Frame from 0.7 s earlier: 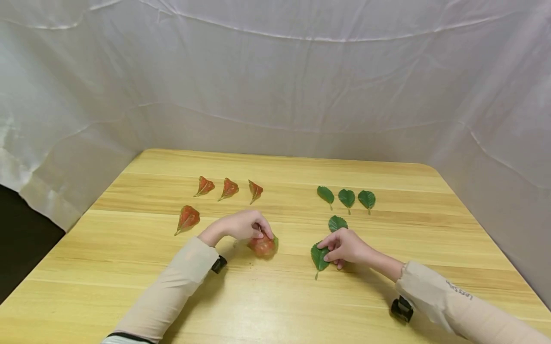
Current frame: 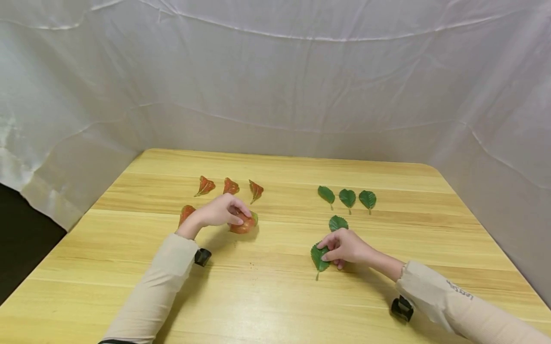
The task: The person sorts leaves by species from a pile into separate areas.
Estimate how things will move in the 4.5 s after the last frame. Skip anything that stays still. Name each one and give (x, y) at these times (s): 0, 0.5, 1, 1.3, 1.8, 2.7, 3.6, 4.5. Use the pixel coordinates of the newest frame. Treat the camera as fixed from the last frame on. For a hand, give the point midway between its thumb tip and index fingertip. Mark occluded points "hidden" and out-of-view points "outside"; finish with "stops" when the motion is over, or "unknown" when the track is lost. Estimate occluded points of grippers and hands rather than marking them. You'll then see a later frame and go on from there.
red leaf with green tip: (244, 224) (226, 218) (218, 218) stops
left hand: (249, 220) (230, 212) (221, 213) (222, 211) (233, 201) (277, 234) (281, 252) unknown

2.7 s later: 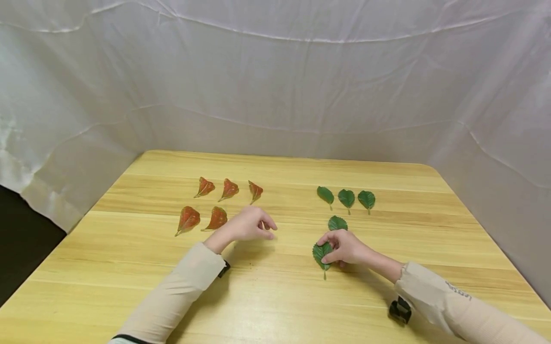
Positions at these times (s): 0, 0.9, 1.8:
left hand: (277, 234) (281, 253) unknown

